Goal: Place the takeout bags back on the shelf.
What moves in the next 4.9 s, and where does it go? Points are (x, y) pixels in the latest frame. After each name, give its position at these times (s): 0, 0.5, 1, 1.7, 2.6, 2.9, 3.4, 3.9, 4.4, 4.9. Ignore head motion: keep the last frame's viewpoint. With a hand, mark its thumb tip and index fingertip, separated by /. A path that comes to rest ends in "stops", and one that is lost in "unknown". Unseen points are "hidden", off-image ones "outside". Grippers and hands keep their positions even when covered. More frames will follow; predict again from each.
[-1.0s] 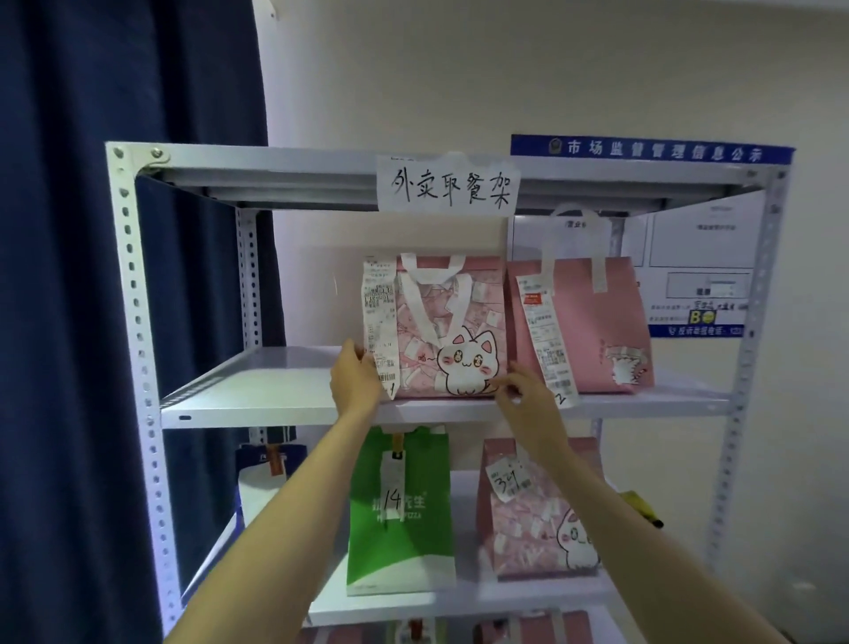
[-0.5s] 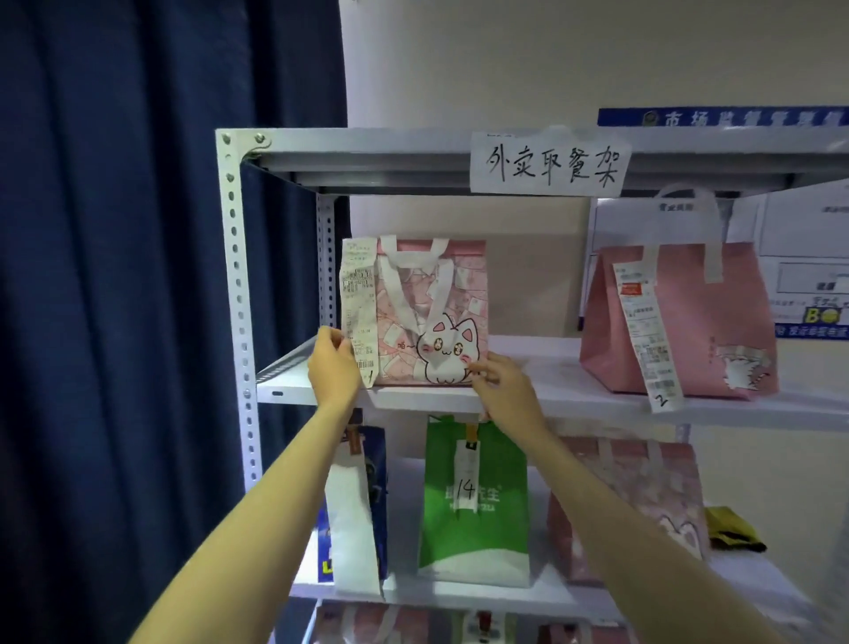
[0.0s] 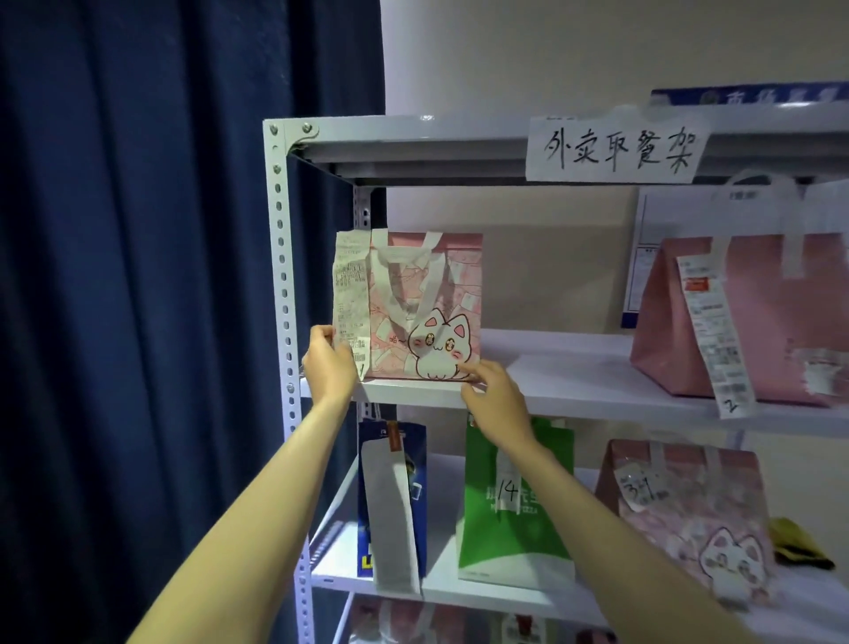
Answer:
plain pink takeout bag with receipt 2: (749, 320) (749, 320) (749, 320) (745, 317) (609, 312) (588, 310) stops
left hand: (339, 342)/(335, 333) (363, 358)/(353, 329) (562, 372)/(567, 356) (686, 366)/(679, 370) (530, 366)/(537, 364) (506, 361)/(509, 358) (523, 396)/(526, 395) (620, 576)/(618, 572) outside outside
right hand: (465, 384)/(459, 362) (489, 388)/(478, 378) (663, 386)/(649, 377) outside (700, 387)/(684, 382) (674, 388)/(658, 379) (704, 427)/(685, 420) (764, 601)/(745, 592) outside outside

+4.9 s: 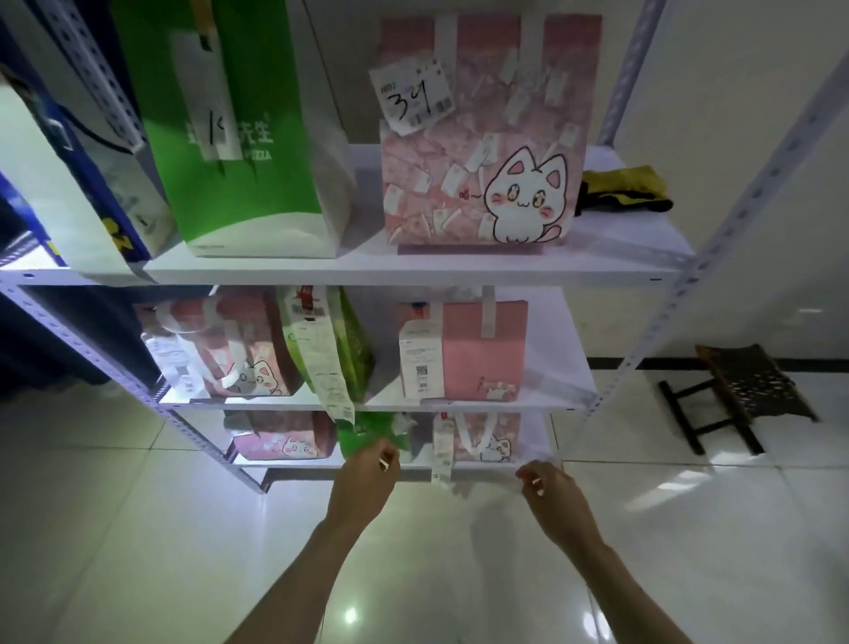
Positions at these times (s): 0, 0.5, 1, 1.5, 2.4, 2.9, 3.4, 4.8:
pink patterned cat takeout bag with receipt 3: (479, 438) (477, 434) (474, 457) (488, 505) (535, 538) (707, 334) outside outside
left hand: (396, 459)/(398, 462) (435, 451)/(442, 446) (438, 457)/(445, 455) (436, 501)/(446, 495) (426, 561)/(423, 556) (399, 387)/(429, 314) unknown
right hand: (528, 480)/(519, 479) (511, 457)/(510, 450) (513, 468)/(509, 466) (543, 510)/(540, 509) (680, 545)/(678, 530) outside unknown

